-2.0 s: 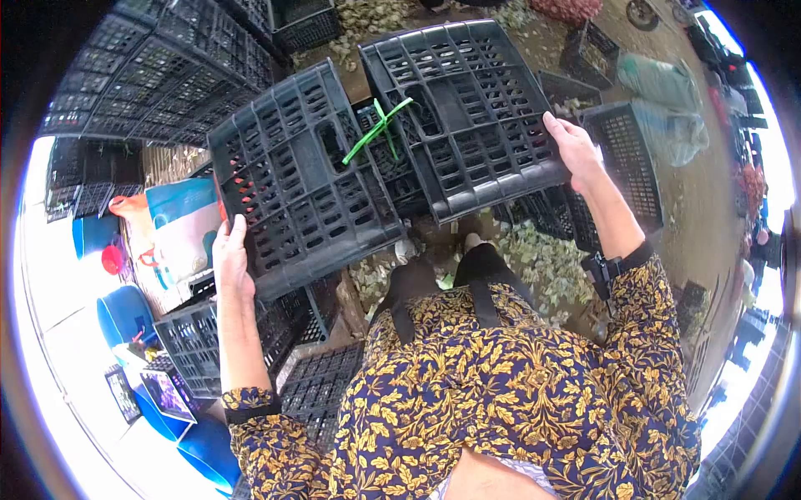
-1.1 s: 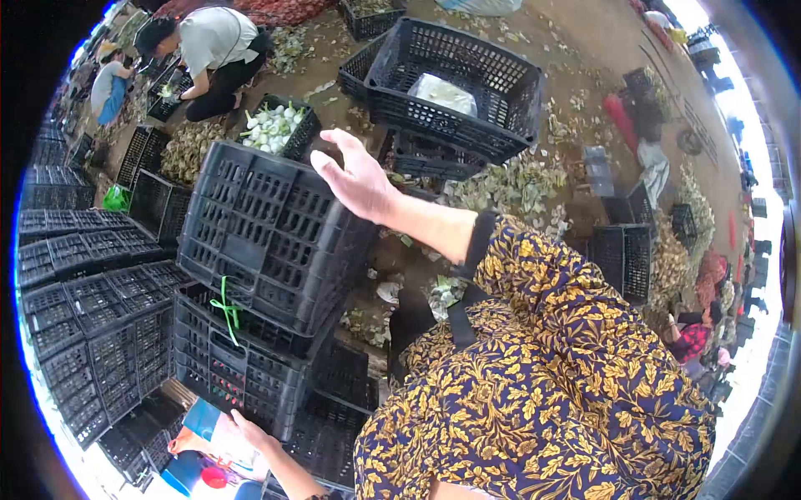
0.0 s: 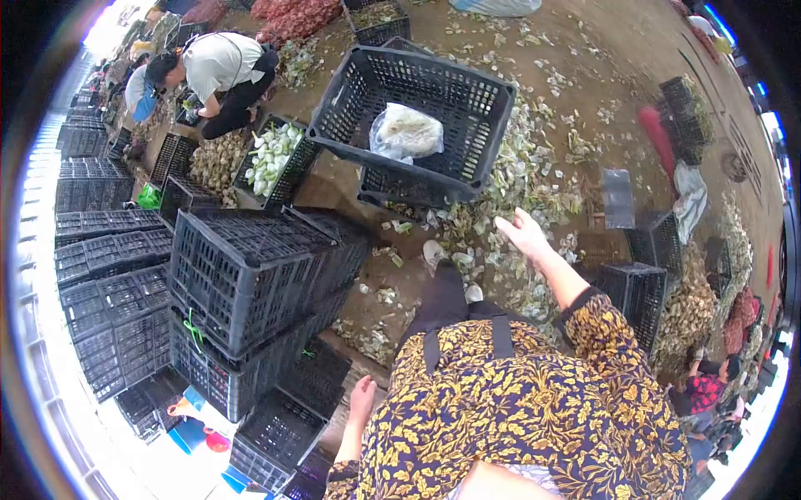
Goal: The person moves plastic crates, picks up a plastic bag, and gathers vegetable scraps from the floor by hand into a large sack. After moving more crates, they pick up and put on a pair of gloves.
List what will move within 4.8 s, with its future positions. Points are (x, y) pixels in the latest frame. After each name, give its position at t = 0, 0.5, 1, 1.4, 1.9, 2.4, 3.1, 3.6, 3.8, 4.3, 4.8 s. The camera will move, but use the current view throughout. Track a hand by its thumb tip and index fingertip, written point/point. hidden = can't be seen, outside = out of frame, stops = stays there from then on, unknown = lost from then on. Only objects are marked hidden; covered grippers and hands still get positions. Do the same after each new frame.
black plastic crate: (411, 122) (419, 126) (447, 138) (492, 153) (418, 155) (376, 207) (383, 188) (373, 141) (370, 162) (385, 179) (362, 183)
clear plastic bag with pale contents: (407, 132) (407, 132) (435, 136) (471, 161) (393, 166) (372, 230) (387, 194) (302, 294) (316, 360) (309, 428) (248, 414)
left hand: (373, 383)/(369, 377) (359, 351)/(360, 347) (378, 375)/(377, 370) (378, 366)/(379, 362) (381, 379)/(377, 375) (323, 253)/(314, 234) (354, 197)/(353, 193) (275, 344)/(268, 322) (297, 392)/(291, 374) (302, 448)/(301, 434) (231, 437)/(231, 417)
right hand: (497, 222)/(519, 210) (485, 185)/(489, 178) (538, 184)/(537, 182) (584, 214)/(581, 212) (543, 203)/(534, 203) (486, 230)/(481, 220) (490, 206)/(482, 191) (453, 156)/(454, 152) (431, 186)/(435, 184) (427, 207)/(442, 196) (254, 396)/(235, 399)

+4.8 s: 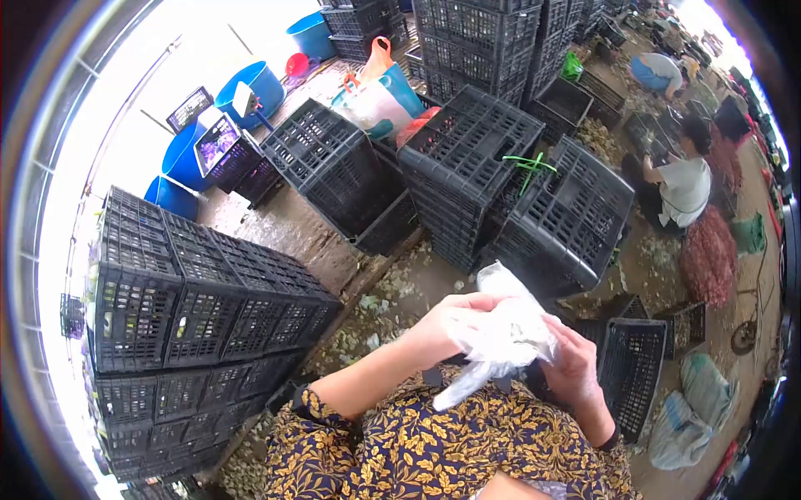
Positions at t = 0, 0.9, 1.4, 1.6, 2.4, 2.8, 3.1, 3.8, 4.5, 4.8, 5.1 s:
clear plastic bag with pale contents: (507, 327) (364, 71) (404, 112) (407, 103) (415, 90) hidden hidden hidden hidden hidden hidden
left hand: (496, 321)/(511, 304) (349, 60)/(350, 60) (410, 114)/(406, 112) (405, 124)/(402, 113) (432, 110)/(435, 110) (520, 87)/(527, 93) (601, 259)/(606, 261) (571, 309)/(569, 307) (593, 363)/(589, 356) (575, 382)/(571, 377) (551, 374)/(544, 366)
right hand: (540, 352)/(542, 324) (473, 147)/(500, 131) (486, 199)/(517, 189) (486, 221)/(520, 217) (495, 246)/(518, 237) (569, 309)/(579, 306) (568, 409)/(576, 407) (519, 446)/(519, 449) outside outside outside

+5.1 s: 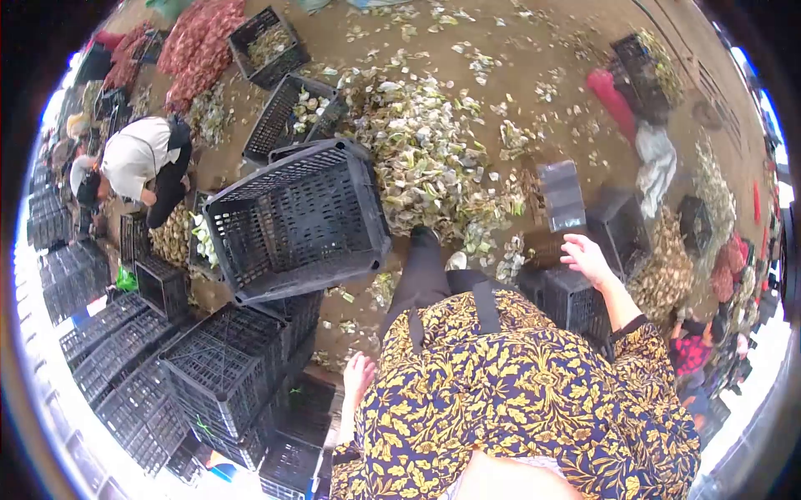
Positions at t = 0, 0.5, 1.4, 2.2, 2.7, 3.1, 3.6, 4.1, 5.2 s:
black plastic crate: (295, 222) (304, 222) (401, 20) (455, 13) (340, 88) (293, 163) (292, 144) stops
black plastic crate: (335, 238) (335, 238) (335, 238) (335, 238) (335, 238) (335, 238) (335, 238) (361, 322) (299, 276)
left hand: (360, 357)/(359, 353) (322, 284)/(330, 284) (386, 59)/(370, 63) (382, 113)/(378, 121) (413, 170)/(411, 173) (511, 219)/(510, 225) (522, 225)/(518, 232) (544, 335)/(537, 339) (429, 301)/(430, 309)
right hand: (567, 245)/(566, 238) (561, 218)/(561, 216) outside (501, 6)/(499, 7) (375, 50)/(369, 50) (307, 124)/(304, 124) (355, 150)/(363, 151) (385, 298)/(383, 291) (404, 223)/(407, 208)

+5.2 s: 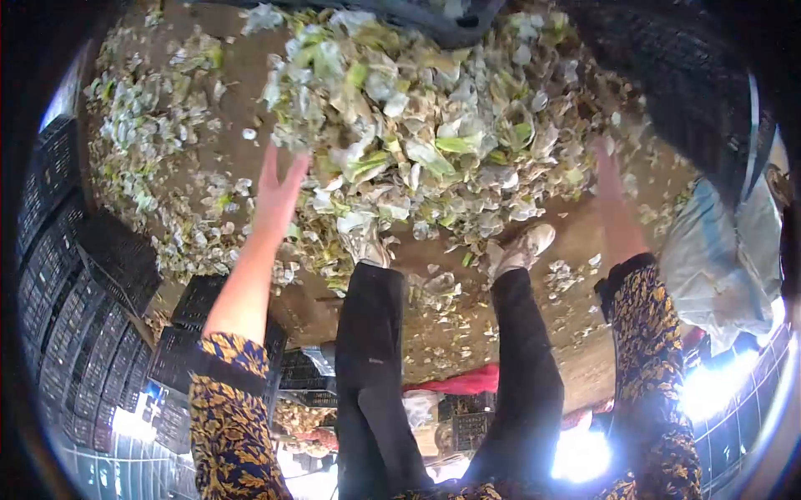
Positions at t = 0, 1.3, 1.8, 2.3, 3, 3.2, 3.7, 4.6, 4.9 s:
bunch of vegetable scraps: (425, 125) (457, 154) (709, 270) (774, 334) (769, 301) (757, 288) (748, 278) (727, 278) (731, 278)
white woven sack with blue stripes: (707, 262) (707, 262) (707, 262) (707, 262) (707, 262) (707, 262) (707, 262) (753, 321) (765, 345)
left hand: (306, 155)/(272, 149) (495, 188)/(486, 187) (765, 387)/(760, 367) unknown
right hand: (600, 137)/(602, 146) (614, 209)/(599, 187) (751, 391)/(750, 363) unknown

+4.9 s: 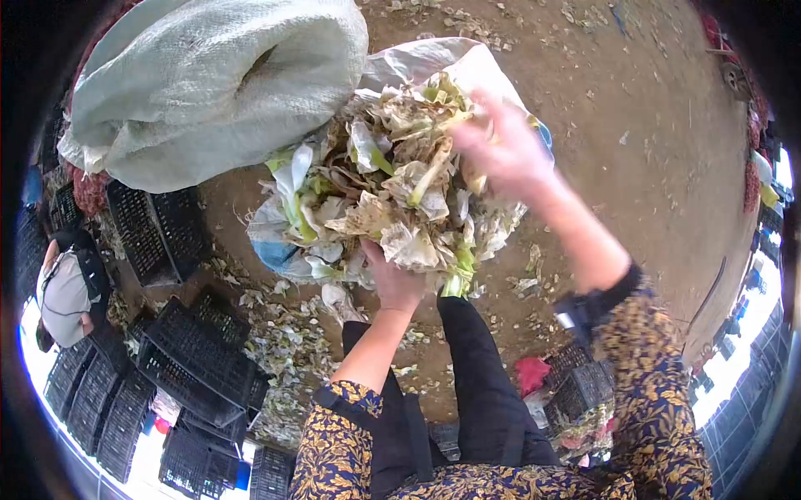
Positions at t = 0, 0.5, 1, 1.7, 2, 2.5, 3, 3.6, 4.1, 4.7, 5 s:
bunch of vegetable scraps: (394, 181) (369, 196) (386, 200) (399, 201) (434, 161) (429, 152) (441, 157) (453, 171) (425, 216) (416, 233) (385, 275)
white woven sack with blue stripes: (425, 112) (425, 112) (414, 135) (411, 140) (415, 203) (415, 203) (415, 203) (452, 223) (413, 238) (374, 288) (374, 296)
left hand: (426, 259)/(410, 232) (421, 247)/(398, 225) (412, 258)/(400, 249) (400, 223)/(386, 201) (396, 199)/(385, 183) (395, 201)/(373, 182) (445, 210)/(443, 156) (438, 249)/(434, 204) (325, 271)/(297, 243) (200, 330)/(207, 308) (170, 350)/(180, 333)
right hand: (458, 128)/(468, 104) (401, 166)/(409, 140) (466, 143)/(467, 140) (452, 203)/(465, 193) (584, 177)/(609, 160) (444, 180)/(464, 150) (536, 203)/(539, 190) (551, 293)/(542, 297) (551, 328)/(555, 335) (604, 278)/(596, 264) (606, 321)/(599, 311)

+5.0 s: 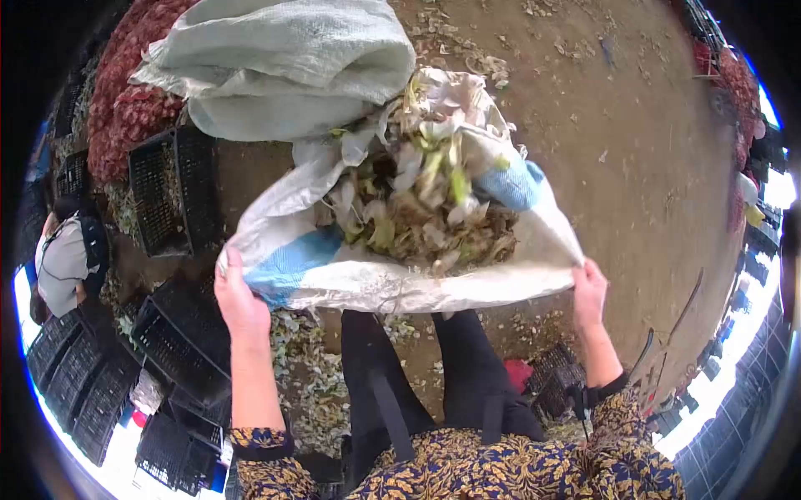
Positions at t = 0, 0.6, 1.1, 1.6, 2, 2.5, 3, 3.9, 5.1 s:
bunch of vegetable scraps: (425, 194) (449, 243) (323, 390) (357, 291) (315, 401) hidden hidden hidden hidden
white woven sack with blue stripes: (407, 225) (433, 238) (399, 243) (403, 210) (427, 209) (431, 204) stops
left hand: (229, 250)/(240, 239) (313, 364)/(325, 347) (132, 441)/(146, 405) (196, 321)/(206, 311) (217, 344)/(209, 345) (373, 454)/(375, 447) outside/(387, 499) outside (298, 480)/(297, 475)
right hand: (576, 265)/(570, 259) (553, 273)/(543, 286) (688, 272)/(661, 267) (546, 264)/(578, 236) (379, 462)/(378, 433) (331, 446)/(310, 438) (341, 475)/(333, 469) (281, 491)/(278, 487) (290, 466)/(285, 464)

